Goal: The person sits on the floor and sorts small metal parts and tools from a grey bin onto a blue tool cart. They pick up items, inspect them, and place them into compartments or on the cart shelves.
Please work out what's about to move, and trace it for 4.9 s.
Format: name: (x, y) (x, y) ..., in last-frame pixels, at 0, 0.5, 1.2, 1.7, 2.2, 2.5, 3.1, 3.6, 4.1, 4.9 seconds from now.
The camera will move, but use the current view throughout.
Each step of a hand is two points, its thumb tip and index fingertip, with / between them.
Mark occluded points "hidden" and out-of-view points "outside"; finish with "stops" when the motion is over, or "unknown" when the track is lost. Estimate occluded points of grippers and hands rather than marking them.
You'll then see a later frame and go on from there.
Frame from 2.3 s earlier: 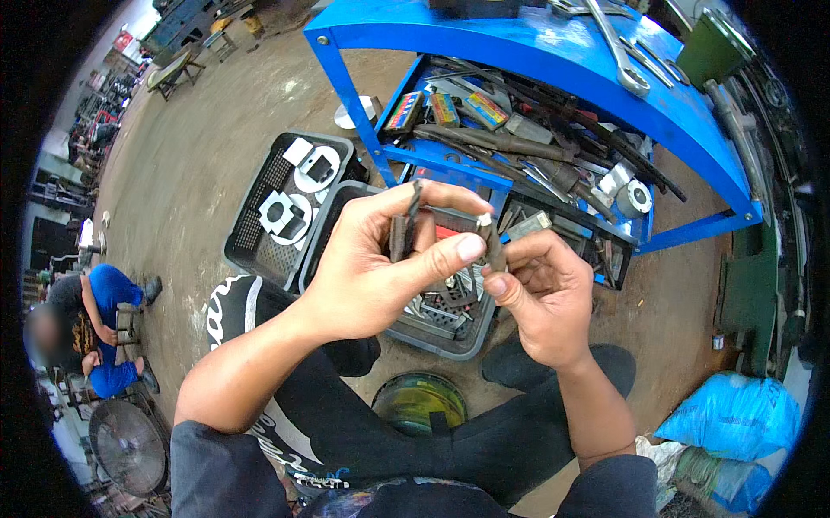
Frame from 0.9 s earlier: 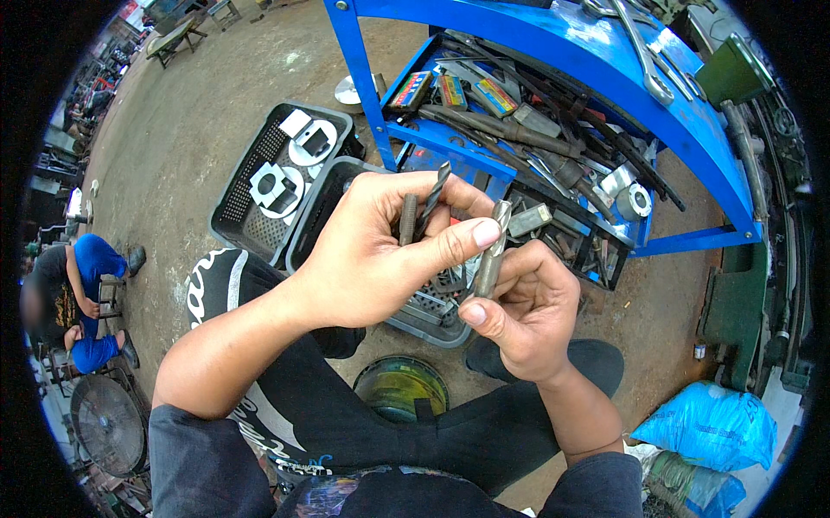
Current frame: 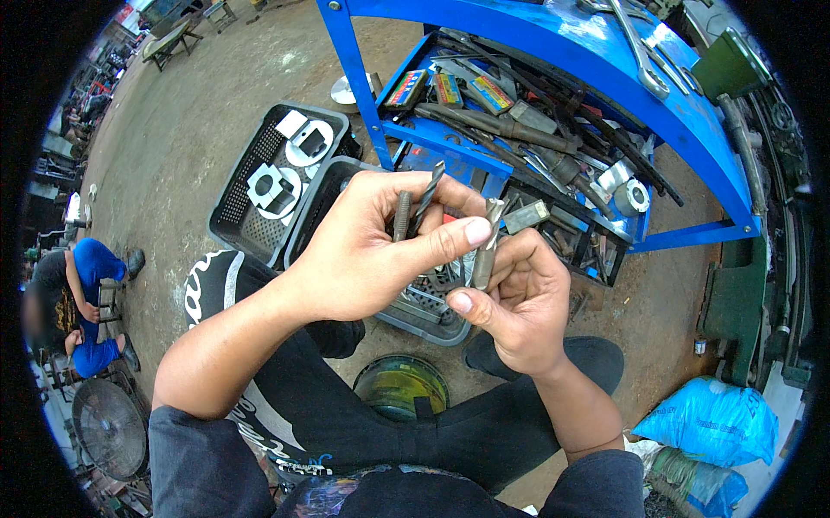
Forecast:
steel end mill: (488, 245) (474, 243) (562, 233) (585, 231) (557, 227) hidden hidden hidden hidden hidden
bunch of dark drill bits: (412, 208) (411, 211) (367, 190) (368, 185) (347, 179) (351, 182) (349, 180) (349, 181) (348, 179) (363, 184)
short steel bit: hidden hidden hidden hidden hidden hidden hidden hidden (570, 211) (593, 199)
left hand: (482, 232)/(478, 224) (479, 236)/(479, 220) (435, 200)/(439, 194) (427, 195)/(431, 195) (397, 181)/(404, 184) (401, 184)/(406, 189) (404, 188)/(405, 191) (404, 189)/(400, 195) (408, 191)/(401, 196) (421, 199)/(411, 205)
right hand: (449, 300)/(489, 276) (462, 271)/(447, 233) (459, 264)/(455, 242) (585, 248)/(590, 243) (561, 234)/(566, 236) (563, 243)/(551, 232) (547, 244)/(543, 238) (547, 245)/(542, 232) (563, 215)/(564, 207) (591, 203)/(598, 197)

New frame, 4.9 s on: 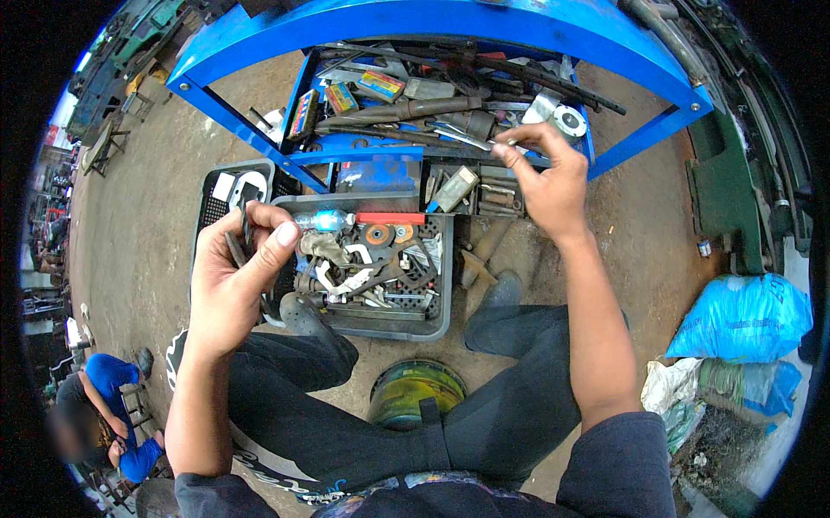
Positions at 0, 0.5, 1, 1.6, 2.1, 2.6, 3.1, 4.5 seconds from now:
bunch of dark drill bits: (240, 240) (273, 250) hidden hidden (272, 232) (290, 272) (328, 282) (365, 253)
plastic hand taps case: (455, 189) (455, 189) (455, 189) (455, 189) (455, 189) (455, 189) (454, 189) (518, 189)
short steel bit: (503, 145) (536, 147) (524, 148) (532, 165) (528, 173) (489, 190) hidden hidden
left hand: (293, 230)/(292, 237) (324, 252)/(317, 257) (600, 455)/(597, 435) (538, 436)/(535, 416) (310, 221)/(319, 233) (308, 218)/(341, 269) (352, 231)/(374, 283) (373, 209)/(403, 243)
right hand: (502, 150)/(508, 141) (535, 135)/(551, 138) (520, 136)/(536, 137) (527, 151)/(543, 149) (531, 164)/(539, 155) (499, 201)/(501, 190) (469, 185)/(484, 179) (389, 271)/(376, 262)

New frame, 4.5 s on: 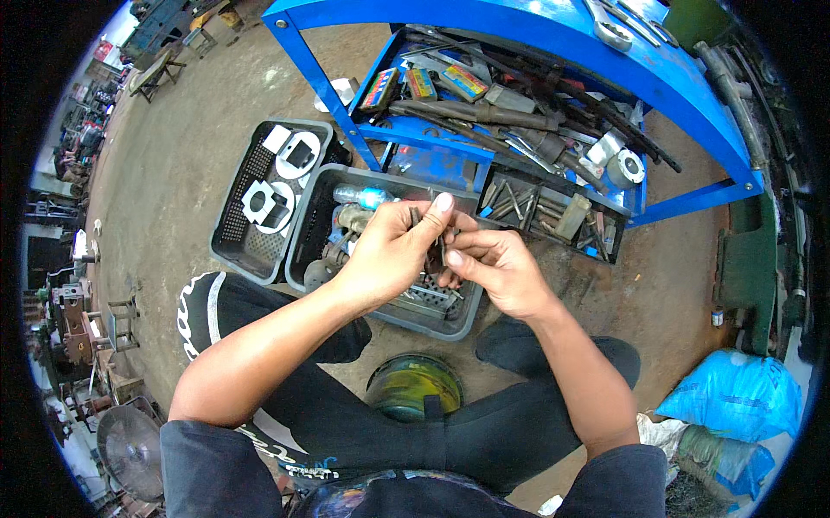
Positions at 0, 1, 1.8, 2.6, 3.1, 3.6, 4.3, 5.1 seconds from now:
bunch of dark drill bits: (428, 240) hidden (543, 203) hidden hidden hidden hidden hidden
small metal ring: hidden hidden (444, 222) (452, 228) (450, 222) (453, 222) (456, 226) (462, 227)
slim steel cutting bit: hidden hidden hidden hidden hidden (599, 211) (625, 179) (590, 215)
left hand: (451, 199)/(467, 239) (461, 221)/(455, 223) (443, 235)/(458, 211) (449, 231)/(453, 218) (443, 221)/(445, 206) (444, 223)/(448, 210) (448, 230)/(451, 217) (457, 228)/(461, 217)
right hand: (447, 262)/(433, 251) (436, 262)/(431, 263) (535, 217)/(541, 218) (569, 235)/(582, 230) (597, 249)/(610, 243) (609, 223)/(606, 240) (627, 192)/(637, 181) (584, 225)/(588, 215)

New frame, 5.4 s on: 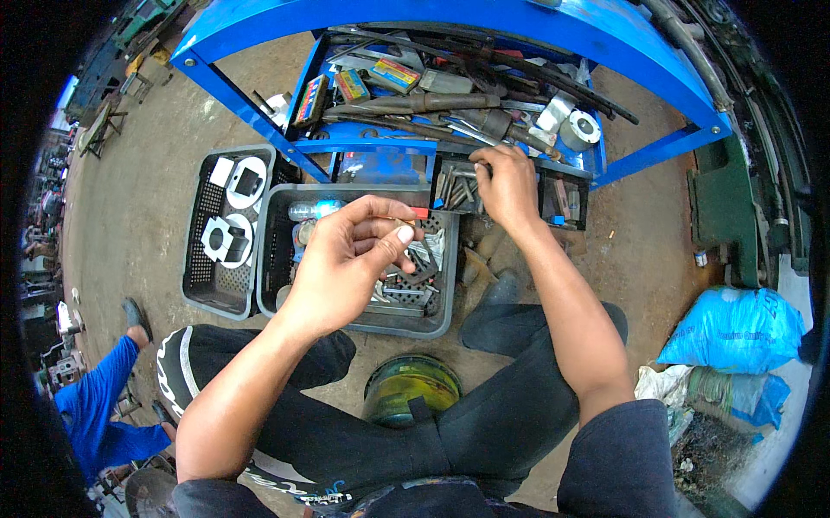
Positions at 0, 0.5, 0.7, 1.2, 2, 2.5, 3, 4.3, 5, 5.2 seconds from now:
small metal ring: (412, 231) (387, 238) (391, 241) (387, 238) (392, 222) (386, 217) (346, 201) (409, 228) (442, 222) (432, 225)
small dark metal rod: hidden hidden hidden hidden hidden hidden (461, 188) (558, 186) hidden hidden
left hand: (409, 233)/(412, 220) (382, 240)/(384, 225) (386, 243)/(388, 228) (384, 242)/(385, 230) (382, 240)/(387, 224) (389, 232)/(389, 201) (373, 206)/(365, 205) (401, 259)/(398, 227) (437, 263)/(421, 227) (433, 264)/(418, 228)
right hand: (478, 166)/(480, 157) (442, 205)/(446, 172) (442, 198)/(449, 168) (461, 179)/(459, 171) (448, 208)/(457, 198) (436, 207)/(452, 191) (449, 173)/(465, 181) (547, 183)/(554, 186) (542, 204)/(553, 193) (514, 201)/(537, 198)

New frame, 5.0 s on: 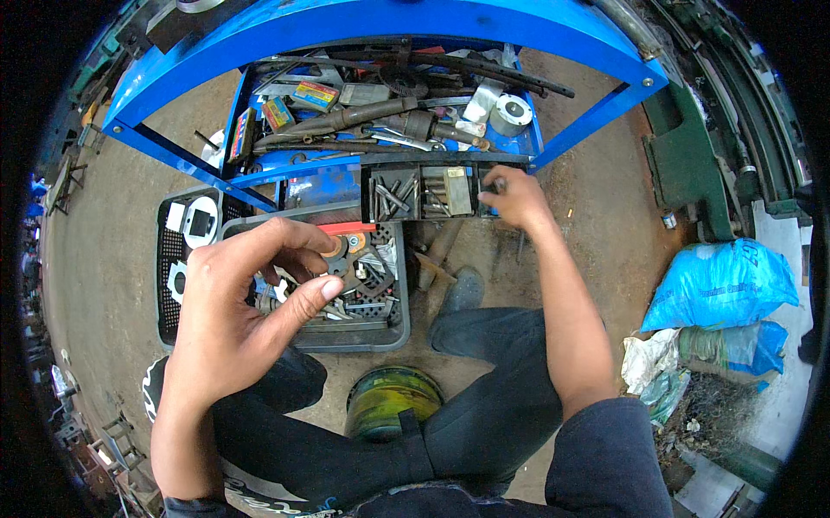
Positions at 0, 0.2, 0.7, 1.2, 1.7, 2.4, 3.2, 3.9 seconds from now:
plastic hand taps case: (458, 190) (457, 184) (423, 170) (352, 229) (336, 220) (314, 231) (305, 219) (310, 208)
left hand: (336, 285)/(317, 253) (333, 287)/(315, 255) (336, 268)/(323, 249) (382, 267)/(349, 224) (364, 244)/(346, 193) (331, 239)/(318, 192) (347, 233)/(310, 162) (347, 189)/(354, 191)
right hand: (481, 197)/(492, 184) (451, 199)/(476, 192) (458, 161)/(418, 162) (400, 220)/(362, 217) (361, 240)/(357, 183) (378, 244)/(378, 172) (373, 222)/(376, 184) (355, 246)/(362, 213)

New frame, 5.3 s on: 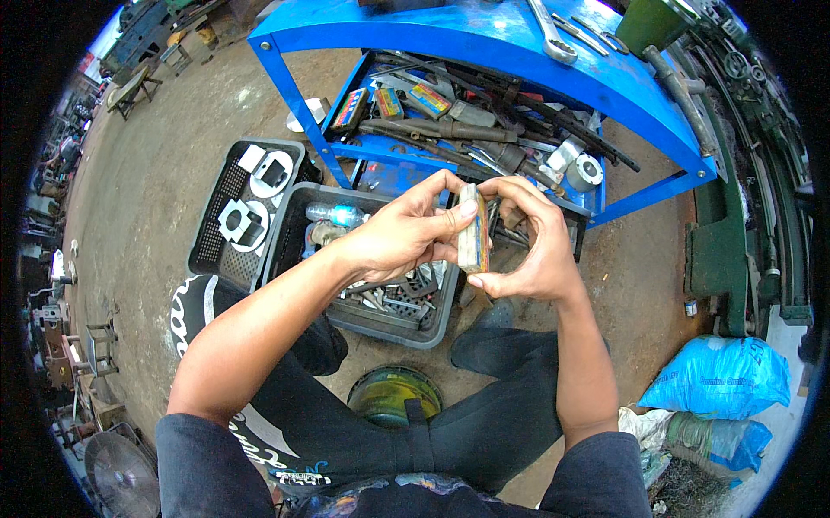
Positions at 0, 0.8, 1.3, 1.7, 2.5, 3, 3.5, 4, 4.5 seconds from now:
plastic hand taps case: (473, 229) (475, 223) (480, 215) (480, 211) (487, 199) (492, 187) (485, 185) (484, 188) (480, 195)
left hand: (471, 201)/(474, 205) (480, 235)/(493, 199) (479, 254)/(482, 192) (477, 241)/(478, 185) (453, 199)/(466, 143) (425, 153)/(448, 126) (424, 158)/(452, 124) (445, 176)/(463, 140) (452, 183)/(465, 151)
right hand: (476, 278)/(484, 194) (461, 259)/(515, 185) (474, 253)/(499, 197) (468, 247)/(494, 195) (477, 258)/(541, 203) (509, 252)/(585, 198) (489, 235)/(551, 178) (471, 228)/(510, 168) (472, 226)/(499, 175)

